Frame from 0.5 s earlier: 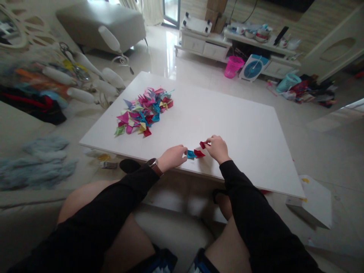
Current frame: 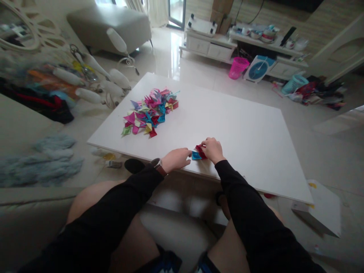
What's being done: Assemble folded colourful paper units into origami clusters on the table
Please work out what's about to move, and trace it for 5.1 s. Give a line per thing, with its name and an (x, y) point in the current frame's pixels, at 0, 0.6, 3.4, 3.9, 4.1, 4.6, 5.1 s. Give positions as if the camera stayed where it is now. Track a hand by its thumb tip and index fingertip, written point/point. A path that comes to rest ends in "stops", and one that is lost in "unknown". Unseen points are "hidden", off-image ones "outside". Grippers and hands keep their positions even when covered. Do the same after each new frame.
red folded paper unit: (152, 133) (152, 133) (153, 133) (152, 132) (155, 132) (197, 138) (209, 147)
left hand: (189, 160)/(190, 158) (188, 162)/(188, 160) (167, 145)/(160, 140) (164, 144)/(158, 140) (166, 144)/(160, 141) (191, 157)/(194, 153) (198, 164)/(208, 161)

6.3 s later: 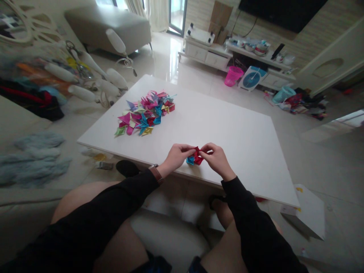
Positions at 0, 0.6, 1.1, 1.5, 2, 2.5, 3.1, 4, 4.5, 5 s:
red folded paper unit: (197, 152) (204, 144) (200, 150) (199, 146) (197, 146) (198, 145) (208, 149) (201, 156) stops
left hand: (198, 151)/(198, 150) (198, 147)/(194, 147) (199, 153)/(196, 150) (200, 153)/(197, 145) (198, 150)/(194, 146) (198, 150)/(195, 146) (189, 148)/(188, 143) (184, 142)/(185, 141) (157, 136)/(153, 132) (155, 135)/(146, 131)
right hand: (200, 152)/(201, 153) (204, 145)/(205, 147) (200, 150)/(202, 153) (199, 149)/(200, 151) (197, 150)/(199, 151) (196, 150)/(196, 152) (211, 150)/(211, 152) (204, 154)/(204, 155) (207, 154)/(208, 154) (212, 156)/(212, 156)

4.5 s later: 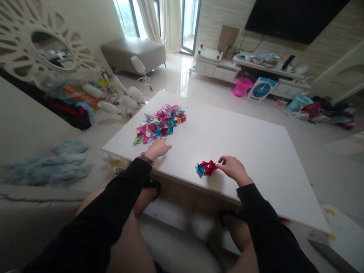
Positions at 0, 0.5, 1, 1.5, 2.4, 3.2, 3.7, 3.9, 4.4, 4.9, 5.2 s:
yellow folded paper unit: (162, 138) (164, 139) (165, 139) (175, 142) (210, 150) (203, 150) (208, 157) (209, 158) (207, 158) (205, 159) (207, 154)
right hand: (217, 164)/(219, 164) (223, 166)/(223, 166) (220, 167)/(221, 167) (220, 167)/(221, 169) (208, 161)/(208, 152) (208, 153)/(208, 152) (205, 158)/(207, 157) (205, 157)/(207, 157) (208, 155)/(208, 159) (206, 158)/(206, 161) (210, 156)/(209, 158)

